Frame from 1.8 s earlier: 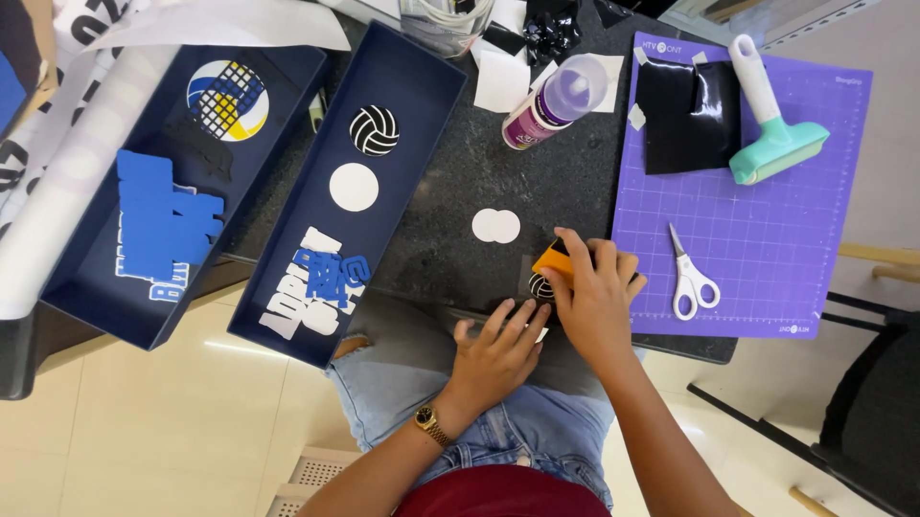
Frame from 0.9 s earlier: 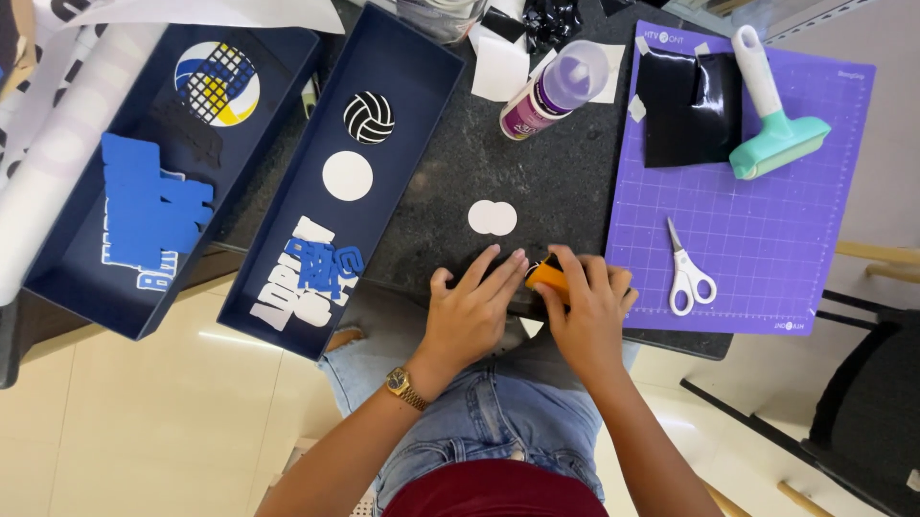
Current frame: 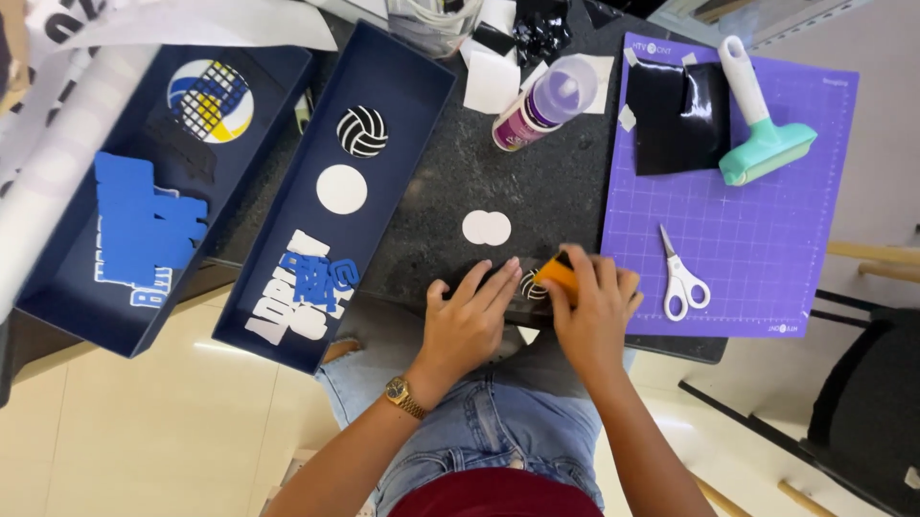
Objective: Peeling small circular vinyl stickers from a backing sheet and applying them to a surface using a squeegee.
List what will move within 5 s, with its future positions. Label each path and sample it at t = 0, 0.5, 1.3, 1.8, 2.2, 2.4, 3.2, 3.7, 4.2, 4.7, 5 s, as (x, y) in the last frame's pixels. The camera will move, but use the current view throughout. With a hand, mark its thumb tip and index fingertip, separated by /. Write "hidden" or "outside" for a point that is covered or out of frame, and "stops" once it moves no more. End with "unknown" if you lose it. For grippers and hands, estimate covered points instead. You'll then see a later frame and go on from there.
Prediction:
orange squeegee with black edge: (559, 274) (572, 278) (648, 273) stops
black and white volleyball sticker: (533, 284) (533, 284) (533, 284) (533, 284) (539, 295) (563, 339) (619, 395) (626, 420) stops
clear transfer tape square: (530, 279) (530, 279) (530, 279) (530, 279) (530, 294) (553, 332) (611, 377) (605, 394) (596, 395) stops
left hand: (493, 298)/(520, 270) (494, 299)/(522, 270) (510, 318)/(500, 303) (519, 319)/(508, 311) (508, 307)/(499, 284) (551, 341)/(559, 326) (600, 426)/(602, 415) (636, 471)/(639, 457) (639, 467)/(645, 456) (649, 469)/(641, 459) (639, 452)/(622, 446)
right hand: (542, 282)/(563, 251) (547, 281)/(574, 248) (552, 313)/(569, 313) (550, 313)/(556, 323) (565, 320)/(567, 326) (613, 365)/(614, 367) (614, 422)/(643, 443) (640, 457)/(643, 434) (649, 457)/(639, 442) (651, 444)/(644, 443) (652, 427)/(650, 432)

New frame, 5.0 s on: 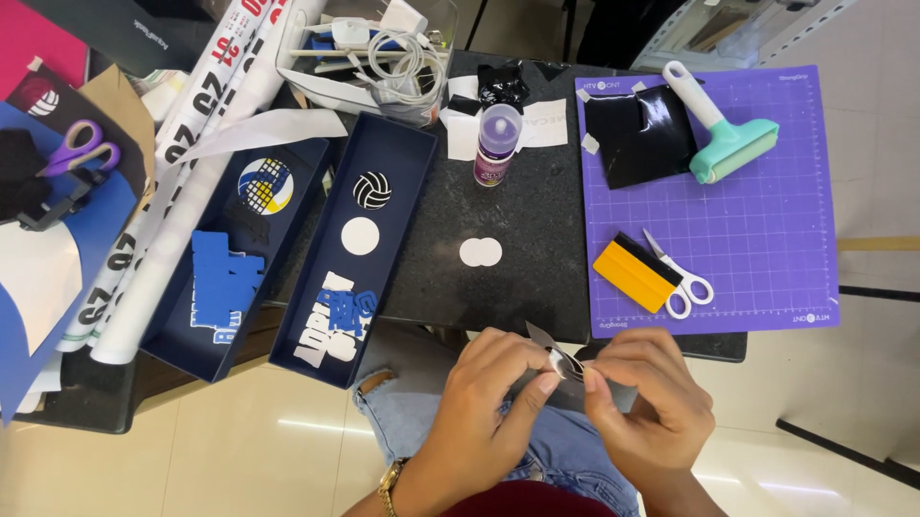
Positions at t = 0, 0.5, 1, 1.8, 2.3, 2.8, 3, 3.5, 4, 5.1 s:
orange squeegee with black edge: (637, 271) (637, 271) (637, 271) (637, 271) (637, 271) (637, 271) (637, 271) (637, 271) (637, 271) (560, 287)
black and white volleyball sticker: (566, 365) (579, 358) (593, 357) (608, 353) (650, 357) (659, 391) (666, 407) (607, 313) (572, 294) (538, 311)
clear transfer tape square: (551, 353) (565, 357) (575, 361) (562, 363) (470, 293) (463, 279) (412, 273) (463, 314) stops
left hand: (553, 374)/(556, 382) (550, 369)/(550, 381) (547, 363)/(550, 379) (531, 360)/(537, 372) (442, 289)/(436, 270) (429, 294)/(447, 280) (394, 284)/(396, 276) (451, 330)/(459, 316) (530, 350)/(549, 315) (549, 366)/(547, 323)
right hand: (583, 366)/(587, 375) (605, 350)/(605, 364) (619, 350)/(617, 362) (636, 346)/(635, 357) (686, 353)/(684, 375) (693, 392)/(695, 404) (705, 399)/(698, 409) (629, 308)/(629, 321) (587, 291)/(591, 293) (548, 299)/(553, 254)

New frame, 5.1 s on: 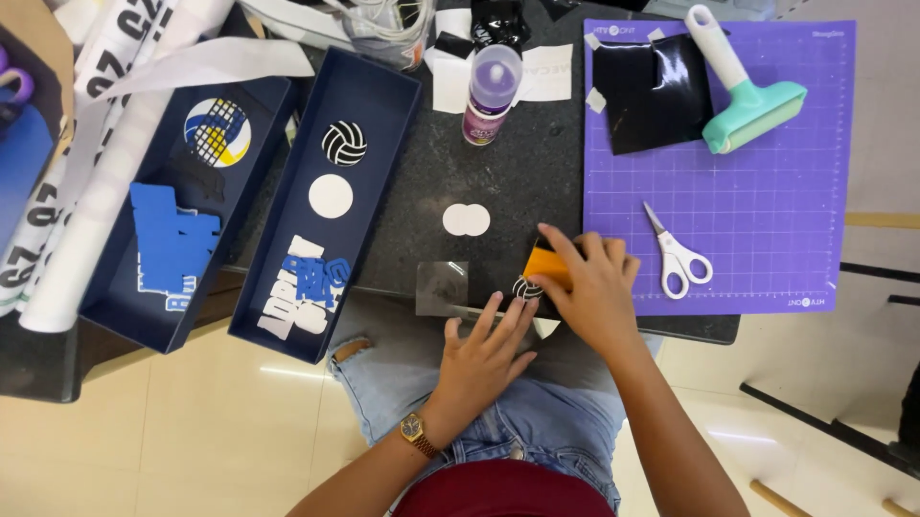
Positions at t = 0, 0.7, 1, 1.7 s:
orange squeegee with black edge: (552, 264) (576, 264) (539, 266) (534, 270)
left hand: (534, 348)/(536, 304) (518, 348)/(521, 309) (524, 345)/(533, 305) (510, 338)/(529, 299)
right hand: (538, 278)/(546, 228) (549, 273)/(575, 228) (524, 279)/(538, 238) (523, 277)/(532, 240)

